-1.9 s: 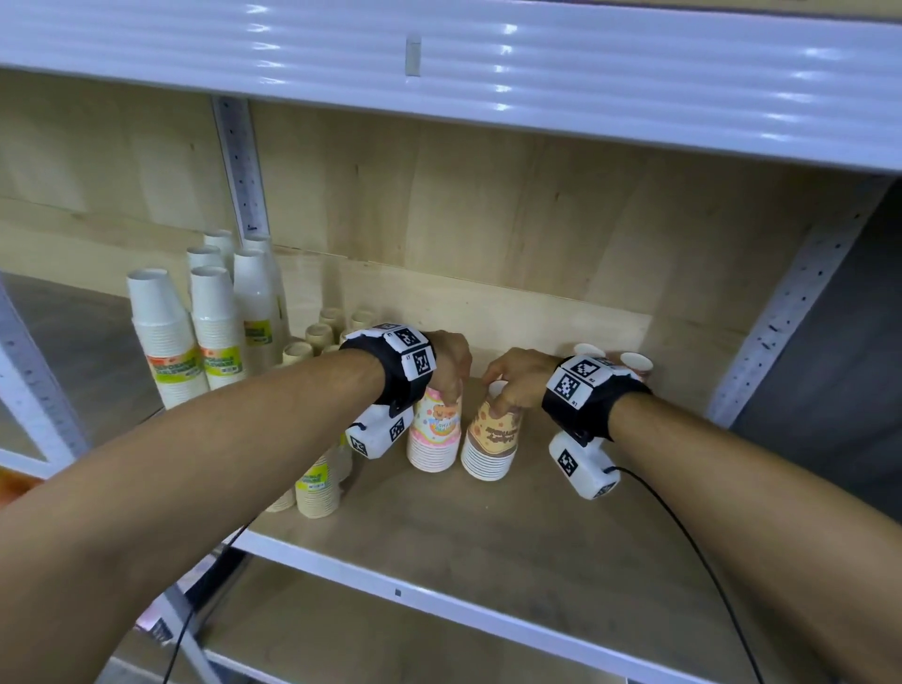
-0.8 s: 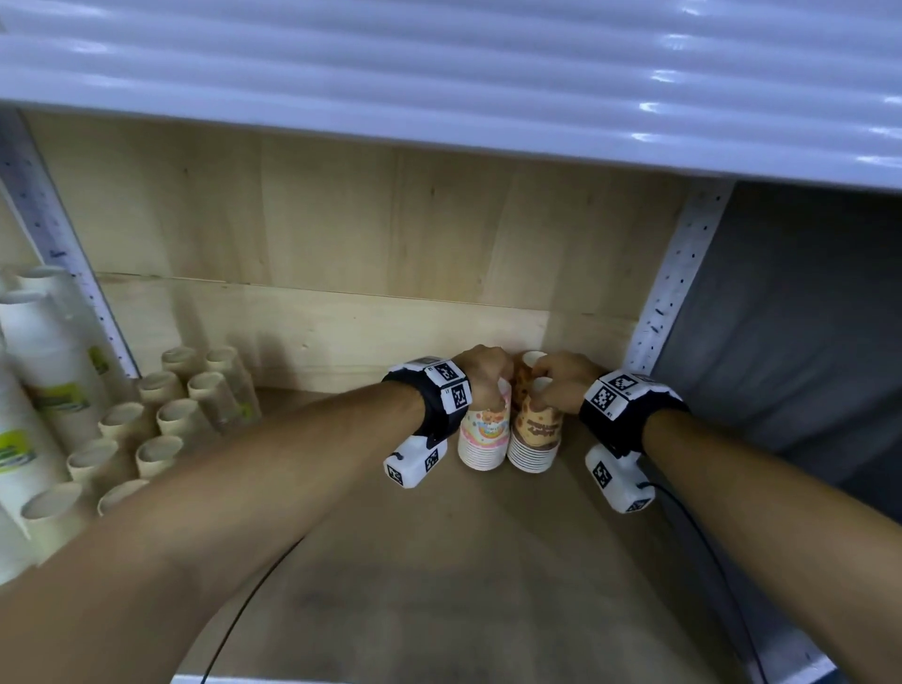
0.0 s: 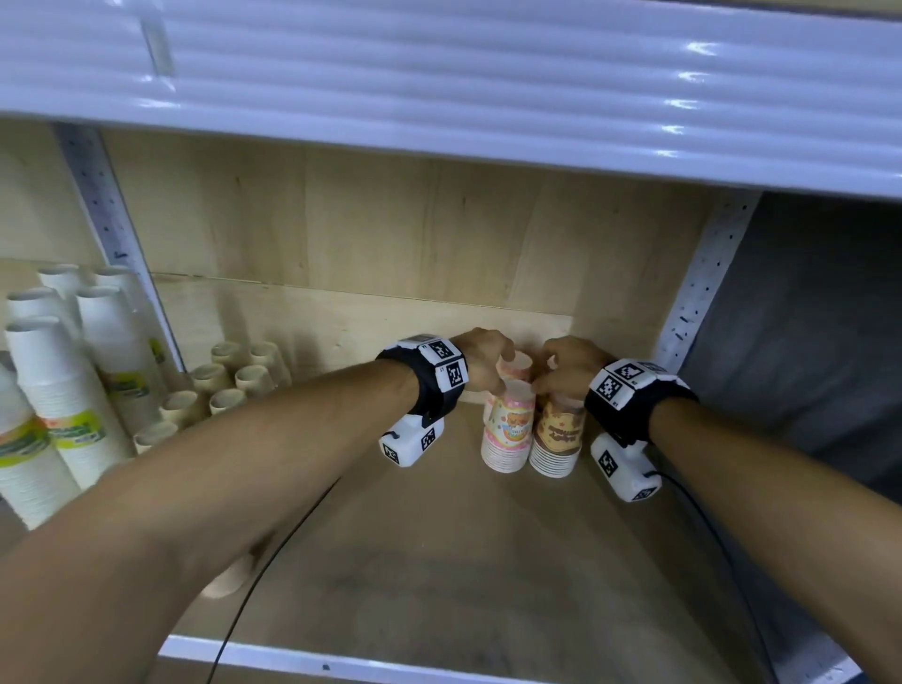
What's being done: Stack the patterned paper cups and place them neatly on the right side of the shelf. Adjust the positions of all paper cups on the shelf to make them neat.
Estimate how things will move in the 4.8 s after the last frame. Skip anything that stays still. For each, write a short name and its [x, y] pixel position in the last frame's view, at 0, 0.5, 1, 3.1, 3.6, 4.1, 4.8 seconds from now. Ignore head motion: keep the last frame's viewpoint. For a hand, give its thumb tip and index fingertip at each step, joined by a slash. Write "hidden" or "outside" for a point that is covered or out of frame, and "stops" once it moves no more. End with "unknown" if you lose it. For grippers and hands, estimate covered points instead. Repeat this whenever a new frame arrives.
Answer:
tan paper cup stack: [130, 529] [130, 529] [130, 529] hidden hidden [349, 365] [221, 389]
tan paper cup stack: [228, 575] [228, 575] [228, 575] [382, 373] [370, 360] [357, 354] [137, 434]
left hand: [506, 385]/[510, 351] [330, 369]/[337, 334] [131, 460]/[153, 433] unknown
right hand: [533, 390]/[540, 371] [358, 374]/[369, 346] [163, 473]/[185, 441] [419, 338]/[424, 333] [412, 334]/[412, 339] [403, 329]/[407, 320] [292, 349]/[300, 337]

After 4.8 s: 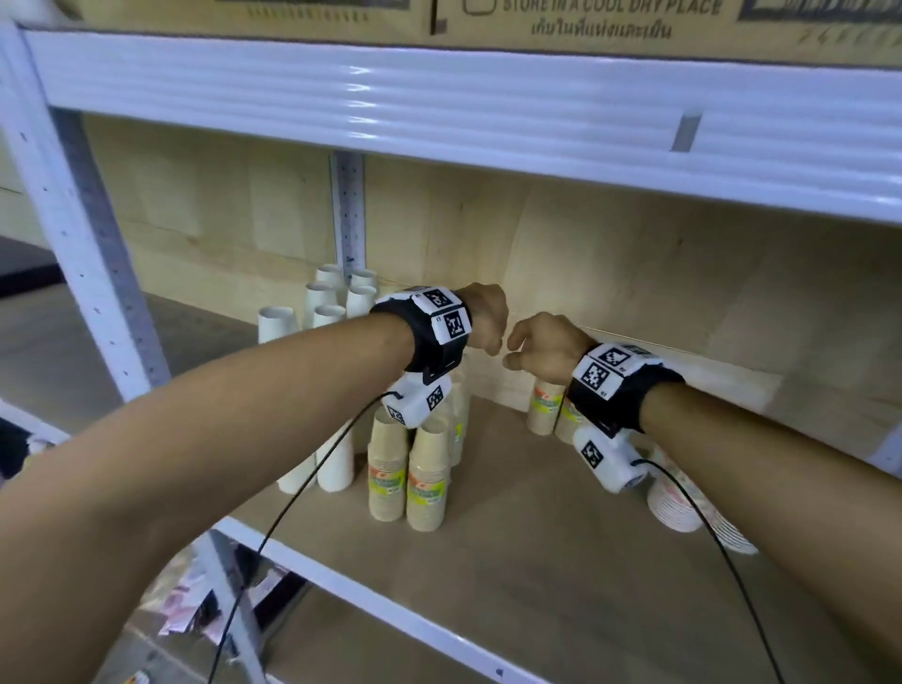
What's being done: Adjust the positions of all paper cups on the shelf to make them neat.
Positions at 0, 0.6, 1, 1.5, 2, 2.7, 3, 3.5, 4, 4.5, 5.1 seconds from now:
tan paper cup stack: [386, 468] [378, 478] [375, 481] [387, 482] [490, 442] [546, 405] [550, 403] [553, 405] [554, 405] [560, 410] [560, 410]
tan paper cup stack: [427, 477] [423, 485] [421, 488] [437, 487] [543, 453] [618, 416] [611, 413] [610, 414] [612, 413] stops
tan paper cup stack: hidden hidden hidden hidden [406, 461] [406, 461] [406, 461] [406, 461] [406, 461] [406, 461] [392, 448]
left hand: [495, 344]/[493, 330] [385, 419]/[396, 409] [393, 432]/[401, 419] [405, 425]/[419, 409] [504, 389]/[520, 378] [554, 369]/[566, 363] [557, 372]/[568, 364] [557, 374]/[569, 368] [566, 367]/[568, 356] [505, 347]/[508, 327] [417, 381]/[416, 369]
right hand: [501, 362]/[506, 352] [409, 434]/[426, 424] [413, 446]/[425, 436] [434, 439]/[439, 424] [543, 412]/[550, 398] [630, 387]/[631, 382] [627, 383]/[626, 381] [620, 377]/[620, 374] [614, 359]/[615, 345] [544, 342]/[548, 324] [424, 395]/[434, 392]

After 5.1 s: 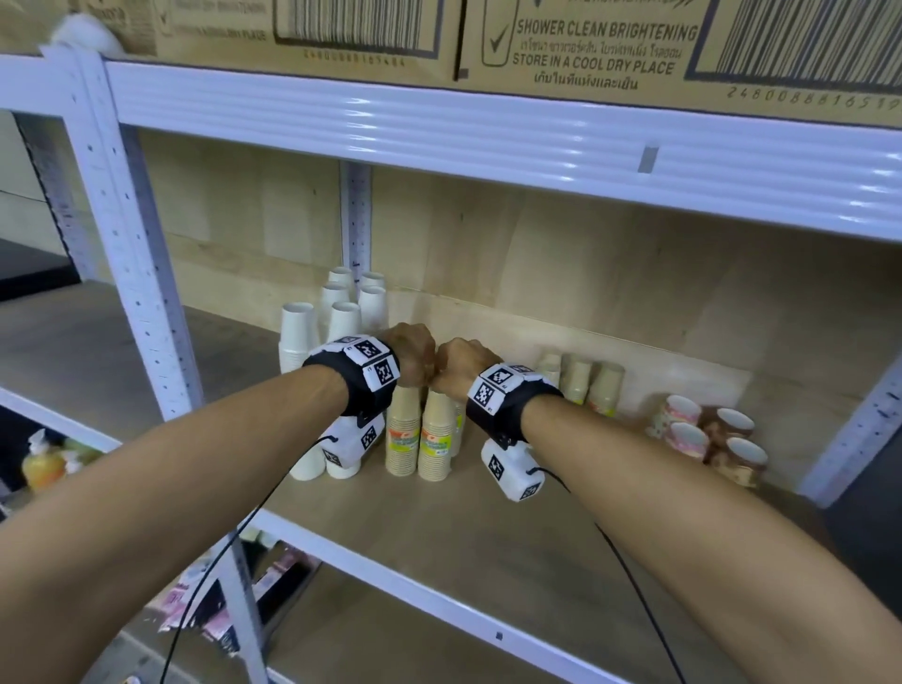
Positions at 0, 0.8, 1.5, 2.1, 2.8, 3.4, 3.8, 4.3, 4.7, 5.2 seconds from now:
tan paper cup stack: [403, 430] [400, 435] [510, 425] [576, 405] [585, 396] [574, 376] stops
tan paper cup stack: [435, 436] [435, 442] [545, 444] [610, 422] [611, 407] [600, 399] stops
tan paper cup stack: hidden hidden hidden [424, 365] [424, 365] [424, 365] [424, 365] [419, 409] stops
tan paper cup stack: [457, 427] [457, 427] [457, 427] [457, 427] [457, 427] [457, 427] [457, 427] [451, 409] [447, 415] [447, 417]
left hand: [424, 372]/[423, 362] [417, 384]/[417, 385] [519, 383]/[530, 373] [577, 380]/[588, 378] [588, 373]/[592, 375] [579, 366]/[580, 356] [514, 337]/[518, 317] [439, 353]/[441, 341] [432, 362]/[430, 362] [426, 366]/[430, 365]
right hand: [431, 384]/[439, 382] [429, 400]/[434, 397] [536, 404]/[550, 392] [610, 387]/[614, 391] [601, 386]/[603, 386] [597, 373]/[608, 370] [554, 348]/[559, 335] [451, 364]/[462, 357] [444, 375]/[453, 377] [448, 382]/[450, 378]

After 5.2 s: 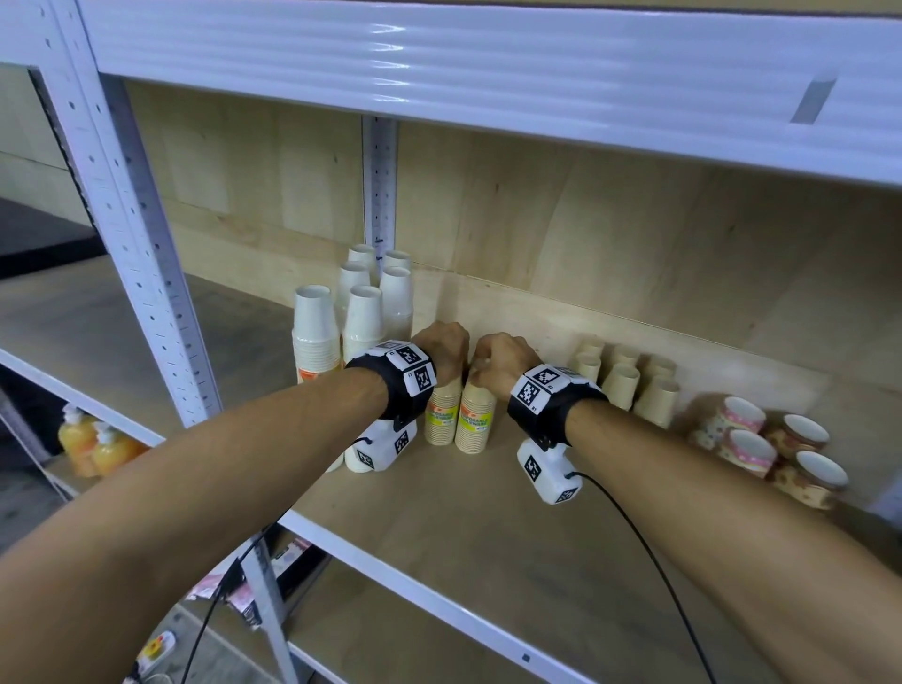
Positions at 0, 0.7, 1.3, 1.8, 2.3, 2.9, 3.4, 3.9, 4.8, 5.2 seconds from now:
tan paper cup stack: [443, 412] [520, 414] [565, 426] [565, 428] [561, 438] stops
tan paper cup stack: [475, 416] [559, 427] [611, 439] [609, 440] [593, 457] [593, 457] [593, 457] hidden hidden hidden
tan paper cup stack: [456, 344] [456, 344] [456, 344] [456, 344] [456, 344] [452, 394] [450, 394] [471, 413] [594, 470] [602, 473]
tan paper cup stack: [491, 345] [491, 345] [491, 345] [491, 345] [491, 345] [481, 391] [480, 393] [505, 425] [654, 485] [667, 470]
left hand: [453, 356]/[457, 354] [537, 368]/[548, 352] [587, 384]/[592, 378] [594, 383]/[594, 372] [504, 336]/[508, 298] [465, 357]/[466, 321] [459, 345]/[463, 338] [488, 371]/[492, 354] [623, 436]/[621, 412] [634, 437]/[629, 417]
right hand: [477, 375]/[479, 370] [562, 380]/[569, 361] [618, 394]/[619, 393] [618, 391]/[621, 377] [551, 345]/[555, 325] [485, 351]/[492, 332] [479, 364]/[485, 354] [509, 381]/[512, 363] [655, 436]/[657, 424] [671, 421]/[668, 413]

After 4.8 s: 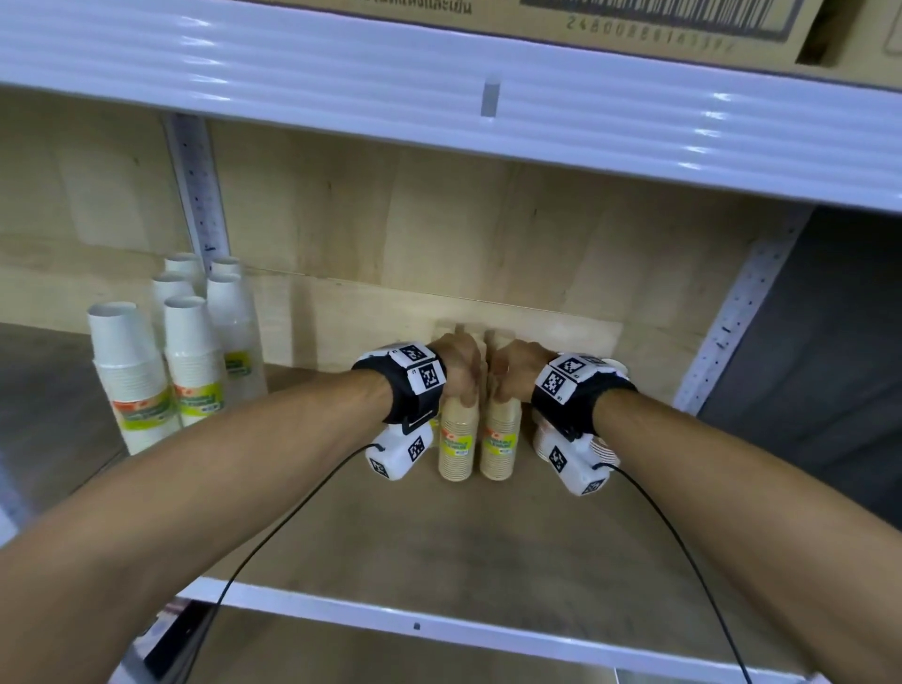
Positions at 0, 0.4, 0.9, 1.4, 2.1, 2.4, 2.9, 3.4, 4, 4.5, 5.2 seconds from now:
tan paper cup stack: [499, 437] [508, 423] [500, 419] [501, 416] [501, 427] stops
tall white cup stack: [133, 378] [133, 378] [133, 378] [133, 378] [133, 378] [133, 378] [128, 426] [149, 419] [292, 352] [337, 313] [331, 302]
tall white cup stack: [194, 361] [194, 361] [194, 361] [194, 361] [194, 361] [194, 361] [187, 414] [210, 409] [341, 353] [378, 323] [372, 316]
left hand: [473, 402]/[471, 382] [482, 401]/[478, 385] [486, 398]/[476, 382] [488, 390]/[483, 367] [290, 265]/[286, 242] [172, 282]/[162, 258] [135, 328]/[123, 305] [172, 318]/[172, 293] [315, 278]/[319, 258] [354, 267]/[362, 246] [352, 260]/[362, 244]
right hand: [500, 396]/[502, 386] [512, 382]/[510, 375] [502, 380]/[503, 375] [498, 369]/[503, 349] [328, 297]/[330, 287] [187, 300]/[220, 287] [155, 333]/[167, 290] [197, 328]/[202, 294] [340, 290]/[348, 266] [392, 279]/[395, 260] [387, 270]/[390, 248]

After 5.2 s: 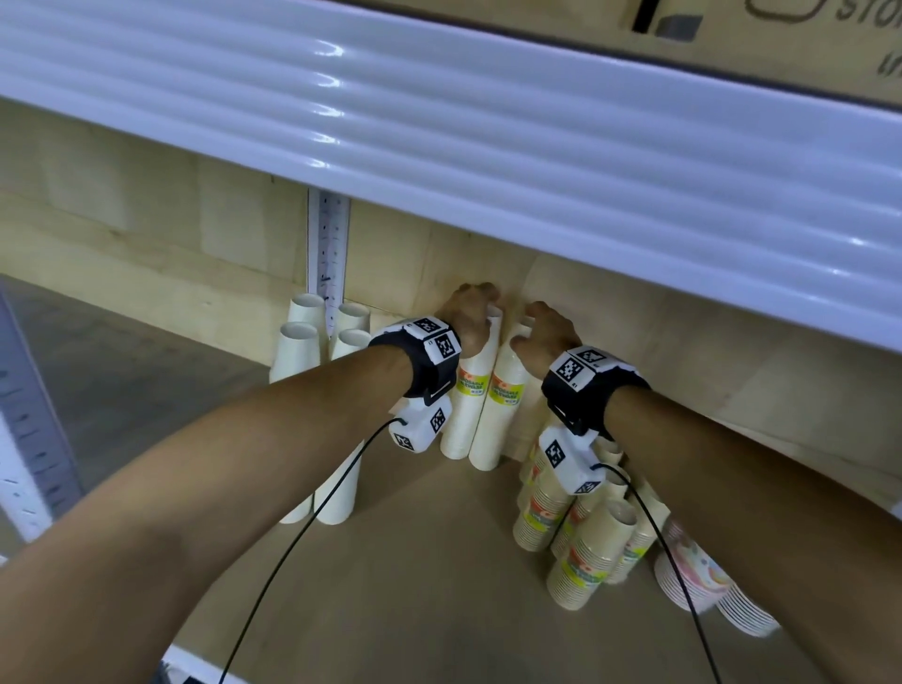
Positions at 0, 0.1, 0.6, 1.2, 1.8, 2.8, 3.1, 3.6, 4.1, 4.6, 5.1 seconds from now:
tall white cup stack: [471, 386] [471, 388] [497, 361] [497, 361] [497, 361] [497, 361] [497, 361] [497, 361] [497, 361] hidden hidden
tall white cup stack: [502, 396] [502, 397] [527, 362] [527, 362] [527, 362] [527, 362] [527, 362] [527, 362] [527, 362] hidden hidden
tall white cup stack: [295, 360] [295, 360] [295, 360] [295, 360] [297, 425] [404, 416] [446, 407] [468, 406] [469, 408] [463, 417] [463, 417]
tall white cup stack: [342, 427] [342, 427] [342, 427] [342, 427] [337, 440] [456, 420] [500, 420] stops
left hand: [482, 321]/[493, 301] [484, 317]/[494, 293] [459, 271]/[456, 234] [325, 302]/[310, 287] [316, 361]/[303, 341] [429, 347]/[420, 331] [472, 346]/[464, 330] [494, 347]/[490, 325] [497, 354]/[490, 328] [485, 311]/[471, 282] [387, 272]/[369, 241]
right hand: [521, 338]/[523, 310] [522, 338]/[526, 308] [487, 316]/[505, 284] [340, 318]/[375, 321] [321, 369]/[334, 347] [450, 345]/[479, 326] [499, 353]/[524, 339] [511, 356]/[534, 336] [504, 358]/[528, 333] [501, 310]/[528, 299] [390, 293]/[417, 276]

